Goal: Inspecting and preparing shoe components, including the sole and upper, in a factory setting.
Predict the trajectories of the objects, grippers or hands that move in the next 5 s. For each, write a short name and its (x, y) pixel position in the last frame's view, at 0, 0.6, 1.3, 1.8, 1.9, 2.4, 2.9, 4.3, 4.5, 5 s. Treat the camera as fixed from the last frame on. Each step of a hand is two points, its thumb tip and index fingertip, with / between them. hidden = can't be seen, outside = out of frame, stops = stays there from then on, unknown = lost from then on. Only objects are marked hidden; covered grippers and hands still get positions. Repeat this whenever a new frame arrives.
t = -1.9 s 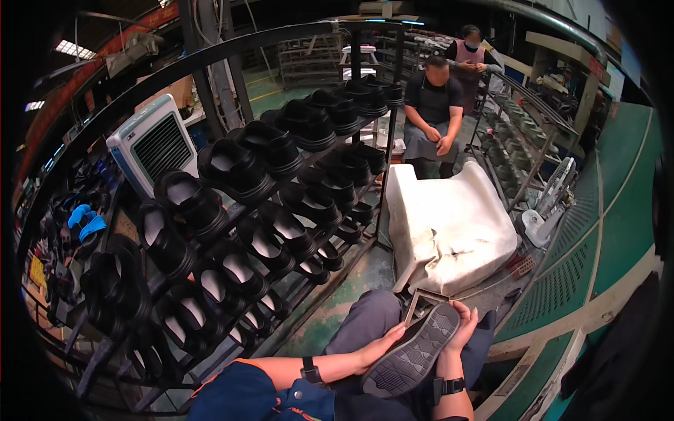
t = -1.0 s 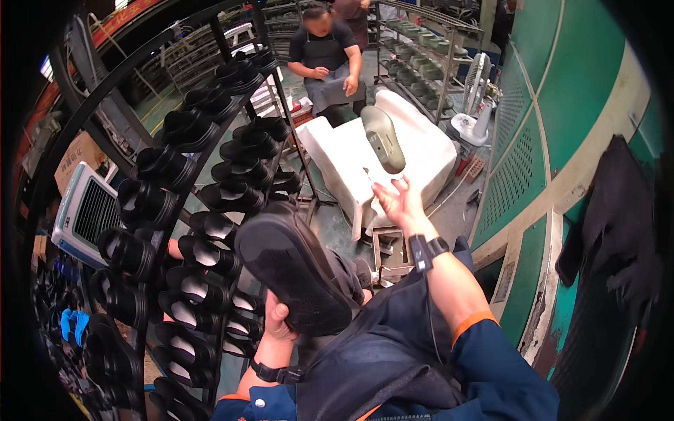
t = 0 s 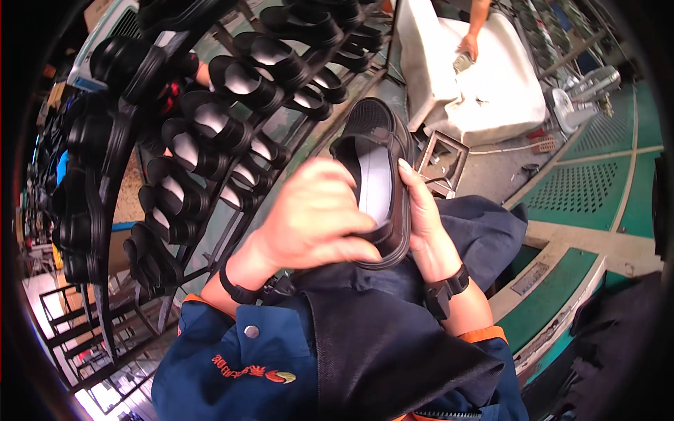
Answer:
black leather slip-on shoe: (376, 179) (376, 220) (357, 221) (356, 219) (355, 218) (385, 209) (359, 217) (371, 214) stops
left hand: (374, 258)/(362, 224) (321, 113)/(361, 142) (323, 114)/(357, 144) (325, 114)/(356, 144) (326, 115)/(354, 145) (333, 111)/(359, 137) (330, 121)/(358, 136) (331, 124)/(356, 138) (335, 126)/(357, 137) (331, 127)/(351, 137)
right hand: (404, 161)/(375, 158) (399, 188)/(350, 190) (390, 184)/(335, 195) (380, 187)/(336, 189) (378, 186)/(335, 190) (398, 183)/(345, 185) (383, 188)/(347, 188) (391, 187)/(350, 189) (388, 191)/(349, 184) (393, 190)/(343, 190)

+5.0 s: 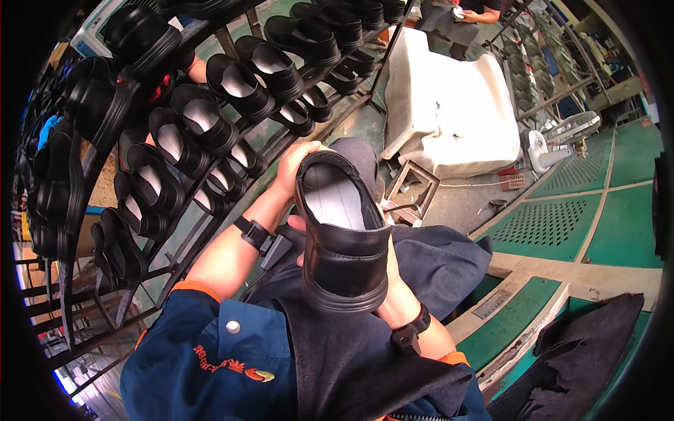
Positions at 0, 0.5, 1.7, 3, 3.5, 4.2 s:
black leather slip-on shoe: (341, 229) (350, 225) (400, 180) (188, 235) stops
left hand: (315, 144)/(332, 155) (319, 146)/(330, 155) (332, 193)/(344, 182) (215, 246)/(210, 237) (205, 249)/(199, 240) (200, 244)/(203, 243)
right hand: (369, 209)/(321, 204) (372, 208)/(327, 209) (413, 191)/(414, 168) (346, 223)/(335, 213) (340, 225)/(329, 216) (337, 226)/(325, 220)

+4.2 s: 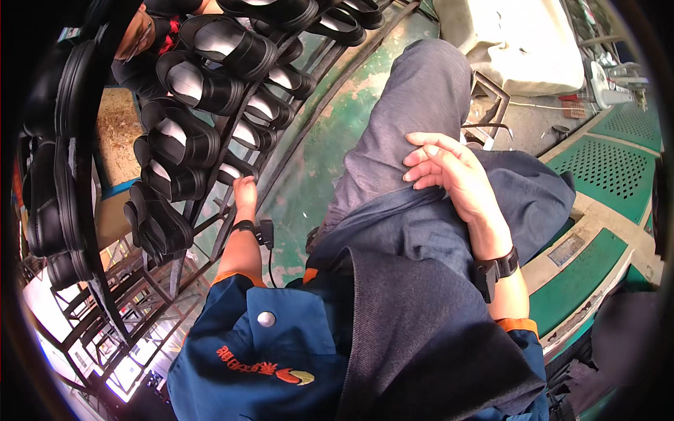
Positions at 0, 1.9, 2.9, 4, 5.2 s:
left hand: (250, 182)/(253, 180) (480, 62)/(477, 58) unknown
right hand: (429, 148)/(410, 141) (585, 363)/(586, 372) unknown

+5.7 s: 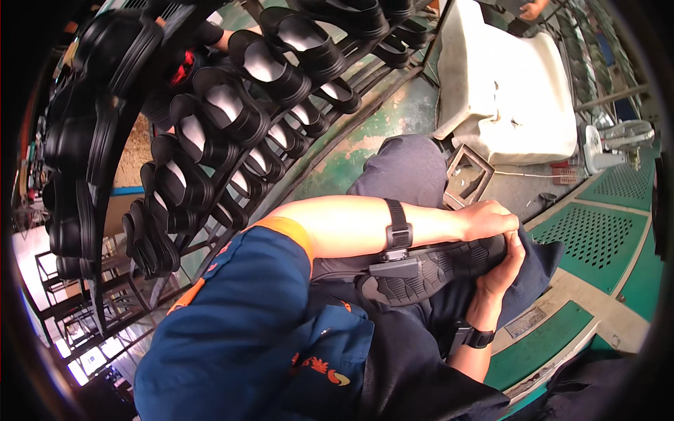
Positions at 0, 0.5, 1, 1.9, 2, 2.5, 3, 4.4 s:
black leather slip-on shoe: (434, 270) (486, 274) (468, 289) (412, 354) (430, 347) (368, 193) (324, 210) hidden
green plastic shoe last: hidden hidden hidden hidden hidden (577, 105) (531, 110) hidden
left hand: (513, 226)/(513, 239) (511, 240)/(508, 256) (505, 230)/(509, 246) (442, 307)/(488, 235) (436, 319)/(502, 231) (316, 289)/(311, 149) (318, 221)/(325, 205) (379, 152)/(384, 138)
right hand: (516, 239)/(501, 224) (546, 218)/(527, 197) (561, 224)/(544, 194) (478, 211)/(471, 188) (502, 226)/(501, 206) (551, 147)/(537, 130) (338, 218)/(338, 177) (596, 239)/(586, 215)

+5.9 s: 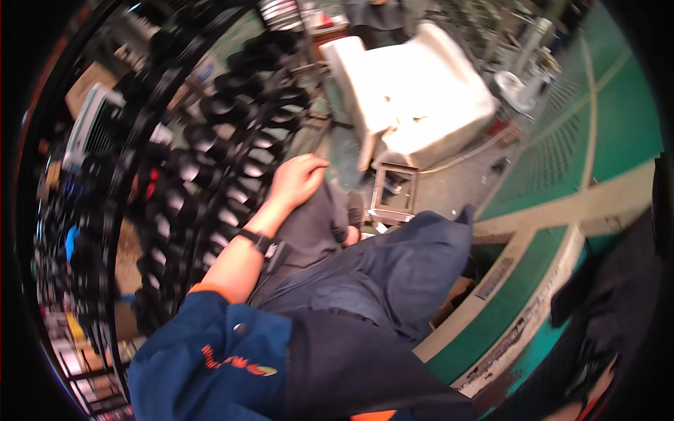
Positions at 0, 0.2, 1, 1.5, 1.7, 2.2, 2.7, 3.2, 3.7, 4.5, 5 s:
black leather slip-on shoe: hidden hidden (609, 368) (381, 245) (370, 249) (364, 252) (357, 255) (350, 258) (367, 239) (348, 256) (359, 264)
left hand: (322, 169)/(326, 165) (323, 169)/(328, 165) (409, 368)/(524, 276) (348, 226)/(369, 238) (366, 227)/(376, 212) (392, 176)/(401, 184) (391, 188)/(398, 199) (387, 194)/(397, 204) (331, 221)/(362, 237) (307, 249)/(345, 262) (301, 266)/(350, 264)

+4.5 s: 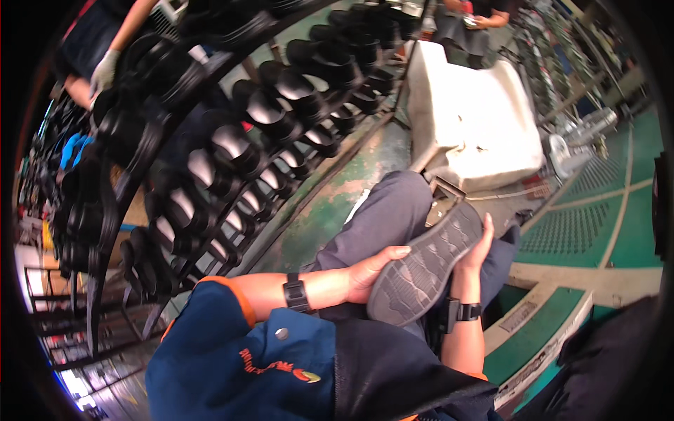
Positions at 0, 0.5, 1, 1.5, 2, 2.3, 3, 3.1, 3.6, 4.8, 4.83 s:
black leather slip-on shoe: (425, 263) (434, 274) (473, 285) (329, 216) (211, 278) (211, 272) hidden hidden hidden hidden hidden
green plastic shoe last: hidden (441, 220) (528, 126) (465, 106) stops
black leather slip-on shoe: hidden hidden hidden hidden hidden hidden hidden hidden (555, 392) (464, 278) (453, 271)
left hand: (404, 250)/(425, 269) (414, 270)/(435, 274) (386, 324)/(451, 236) (347, 242)/(345, 230) (248, 280)/(245, 276) (237, 274)/(218, 261) (370, 154)/(380, 149) (396, 160)/(401, 156) (401, 159)/(406, 156) (451, 274)/(462, 264) (445, 259)/(450, 261)
right hand: (491, 217)/(468, 207) (488, 223)/(475, 207) (541, 184)/(518, 168) (361, 211)/(345, 196) (368, 224)/(349, 223) (373, 225)/(357, 224) (608, 301)/(603, 288) (602, 360)/(600, 350) (576, 377)/(583, 375) (522, 261)/(515, 253) (508, 249)/(500, 246)

